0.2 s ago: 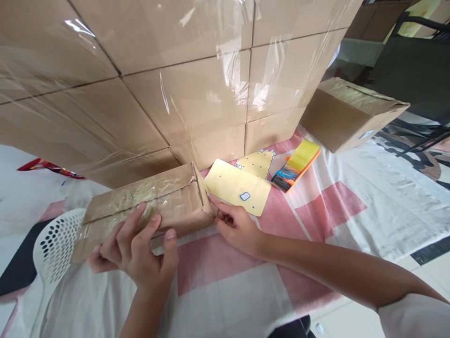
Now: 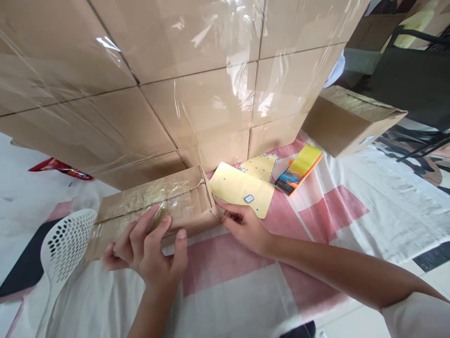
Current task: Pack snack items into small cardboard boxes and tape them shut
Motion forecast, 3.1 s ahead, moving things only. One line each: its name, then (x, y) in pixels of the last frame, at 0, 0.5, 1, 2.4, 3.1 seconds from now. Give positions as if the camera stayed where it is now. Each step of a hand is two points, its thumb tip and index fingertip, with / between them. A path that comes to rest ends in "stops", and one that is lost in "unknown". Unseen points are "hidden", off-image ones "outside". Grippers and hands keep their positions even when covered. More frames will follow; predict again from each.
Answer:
small taped cardboard box: (155, 210) (137, 219) (203, 181) (326, 124) (326, 124)
small blue-edged white label: (154, 299) (154, 299) (154, 299) (154, 299) (233, 187)
left hand: (177, 227)/(170, 221) (173, 232)/(163, 225) (177, 260)/(161, 247) (156, 298)/(152, 281) (229, 195)/(236, 189)
right hand: (220, 223)/(209, 205) (210, 235)/(207, 184) (257, 243)/(273, 166) (334, 169)/(333, 163) (339, 170)/(333, 165)

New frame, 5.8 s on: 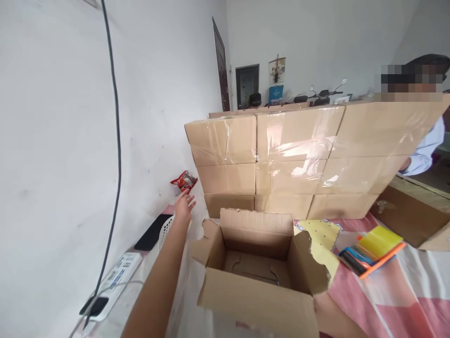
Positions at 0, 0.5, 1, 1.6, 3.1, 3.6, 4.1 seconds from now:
small cardboard box with torn flaps: (257, 272) (257, 271) (258, 270) (261, 310) (255, 265) (255, 260) (238, 243)
red snack bag: (185, 181) (185, 180) (164, 190) (243, 229) hidden hidden hidden
orange and blue tape dispenser with yellow roll: (373, 251) (373, 251) (373, 251) (373, 251) (373, 251) (373, 251) (363, 247)
left hand: (191, 193)/(192, 193) (180, 181)/(176, 182) (137, 191)/(124, 189) (203, 199)/(200, 195) (224, 257)/(211, 241) (258, 279)/(252, 253) (243, 257)/(237, 233)

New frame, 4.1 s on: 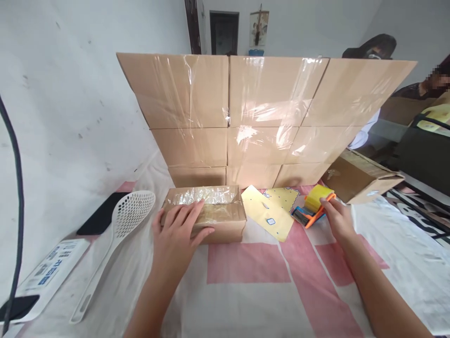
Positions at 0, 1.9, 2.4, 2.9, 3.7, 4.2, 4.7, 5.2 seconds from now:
orange and blue tape dispenser with yellow roll: (314, 206) (303, 210) (304, 210) (311, 204) (314, 203) (312, 213) (301, 222) (309, 213)
strip of clear tape: hidden (295, 240) (292, 251) (290, 248) (289, 242) (288, 248) (286, 251) (289, 247)
left hand: (211, 226)/(205, 203) (303, 230)/(299, 243) (299, 249)/(294, 265) (293, 244)/(288, 261) (287, 240)/(284, 258) (284, 241)/(280, 257) (285, 245)/(276, 262) (284, 247)/(281, 263)
right hand: (314, 196)/(311, 199) (314, 212)/(300, 221) (319, 199)/(304, 198) (301, 205)/(297, 199) (307, 206)/(300, 196) (315, 202)/(311, 203) (306, 203)/(300, 208) (320, 202)/(309, 204)

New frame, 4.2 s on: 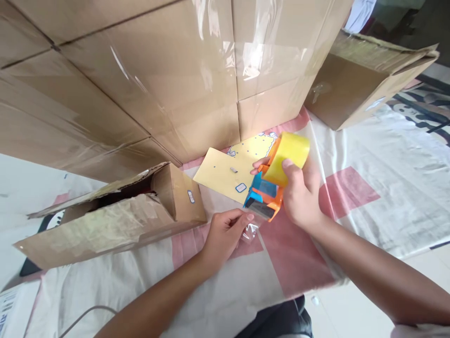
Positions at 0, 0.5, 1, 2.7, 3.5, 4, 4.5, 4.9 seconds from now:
small cardboard box with torn flaps: (116, 218) (116, 218) (116, 218) (116, 218) (116, 218) (116, 218) (131, 225) (150, 211)
orange and blue tape dispenser with yellow roll: (278, 176) (267, 188) (275, 174) (344, 145) (292, 155) (297, 154) stops
strip of clear tape: (250, 230) (251, 232) (252, 228) (243, 223) (240, 226) (224, 293) hidden (120, 187)
left hand: (252, 214)/(251, 231) (251, 220)/(245, 240) (251, 224)/(248, 242) (244, 213)/(238, 233) (238, 215)/(245, 206) (216, 288)/(224, 235) (104, 273)/(81, 237) (128, 237)/(85, 213)
right hand: (283, 155)/(277, 157) (274, 156)/(266, 166) (292, 151)/(277, 158) (383, 113)/(366, 120) (301, 157)/(299, 167) (222, 311)/(224, 315) unknown

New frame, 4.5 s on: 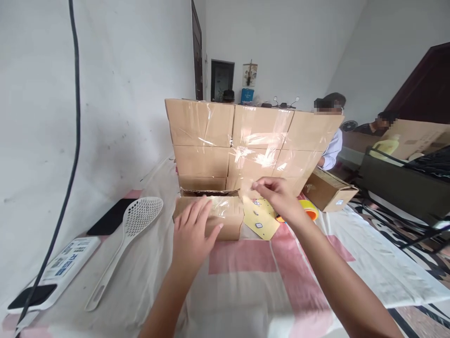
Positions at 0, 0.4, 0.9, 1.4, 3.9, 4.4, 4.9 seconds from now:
small cardboard box with torn flaps: (210, 215) (212, 215) (210, 214) (210, 214) (215, 208) (214, 211) (320, 231)
strip of clear tape: (247, 189) (224, 192) (220, 199) (215, 203) hidden hidden hidden
left hand: (217, 222)/(212, 204) (211, 219)/(207, 197) (211, 221)/(207, 200) (211, 222)/(207, 204) (139, 194)/(133, 196) (132, 182)/(124, 185) (232, 204)/(226, 213)
right hand: (252, 185)/(256, 195) (228, 192)/(231, 199) (225, 198)/(229, 194) (220, 231)/(217, 216) (233, 224)/(236, 197) (229, 228)/(245, 192) (349, 275)/(395, 239)

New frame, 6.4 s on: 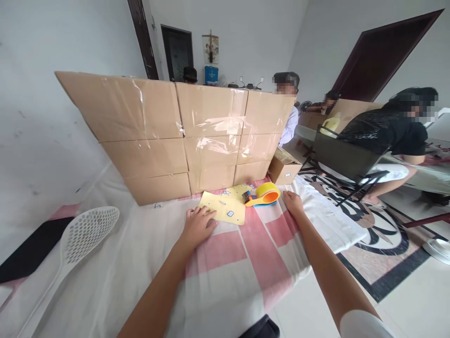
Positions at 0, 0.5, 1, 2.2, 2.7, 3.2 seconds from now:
yellow sticker sheet: (224, 207) (212, 214) (212, 213) (207, 208) (208, 210) (217, 221)
left hand: (215, 221)/(217, 215) (213, 223)/(214, 218) (215, 224)/(218, 212) (203, 212)/(208, 213) (207, 214)/(203, 209) (213, 222)/(215, 224)
right hand: (280, 192)/(282, 194) (285, 207)/(280, 207) (284, 209)/(281, 207) (268, 207)/(269, 202) (254, 188)/(258, 194) (254, 190)/(259, 194)

